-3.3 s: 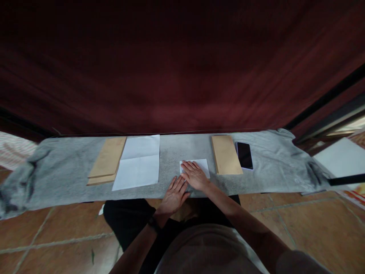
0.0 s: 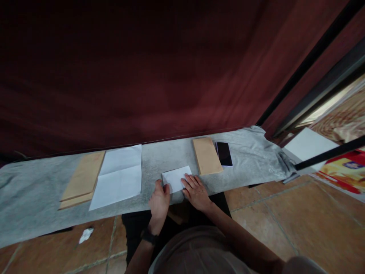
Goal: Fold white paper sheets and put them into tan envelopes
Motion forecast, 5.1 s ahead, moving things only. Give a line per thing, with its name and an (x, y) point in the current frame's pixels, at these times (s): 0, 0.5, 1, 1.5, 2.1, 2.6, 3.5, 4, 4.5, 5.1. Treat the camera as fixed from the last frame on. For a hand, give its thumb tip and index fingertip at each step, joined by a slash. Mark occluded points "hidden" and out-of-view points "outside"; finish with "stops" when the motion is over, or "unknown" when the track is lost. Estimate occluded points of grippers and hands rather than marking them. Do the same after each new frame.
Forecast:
left hand: (167, 185)/(164, 182) (177, 183)/(175, 173) (175, 188)/(171, 176) (176, 197)/(176, 185) (181, 204)/(179, 192) (183, 203)/(180, 189) (176, 187)/(170, 176) (181, 197)/(176, 182) (181, 203)/(180, 185) (176, 196)/(172, 180)
right hand: (184, 191)/(182, 181) (183, 189)/(181, 180) (181, 184)/(179, 174) (173, 188)/(170, 178) (164, 190)/(162, 182) (175, 182)/(173, 173) (184, 184)/(185, 172) (187, 194)/(188, 180) (187, 191)/(187, 179) (182, 171)/(179, 172)

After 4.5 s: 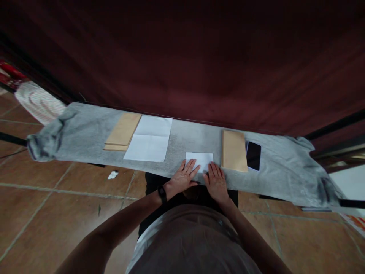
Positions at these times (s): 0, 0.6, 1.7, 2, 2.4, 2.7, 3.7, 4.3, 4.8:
folded white paper sheet: (199, 163) (198, 163) (192, 160) (192, 161) (194, 158) stops
tan paper envelope: (124, 129) (124, 129) (122, 131) (127, 136) (136, 145) (167, 157) (177, 167) (180, 176) (158, 167)
left hand: (197, 183)/(200, 167) (195, 175)/(196, 160) (118, 141)/(108, 137) unknown
right hand: (205, 175)/(208, 164) (206, 156)/(202, 155) (207, 173)/(198, 166) (208, 172)/(198, 166) (183, 165)/(181, 160) (181, 166)/(178, 164) (204, 167)/(201, 163) (195, 185)/(191, 182) (199, 162)/(208, 158)

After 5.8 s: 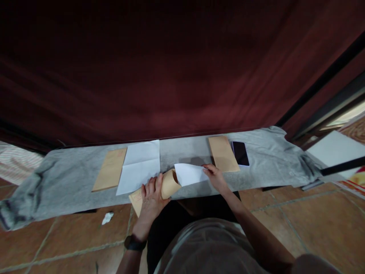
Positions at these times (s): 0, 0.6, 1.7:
tan paper envelope: (155, 192) (161, 187) (185, 166)
left hand: (166, 196)/(160, 175) (170, 192)/(168, 171) (187, 178)/(188, 161)

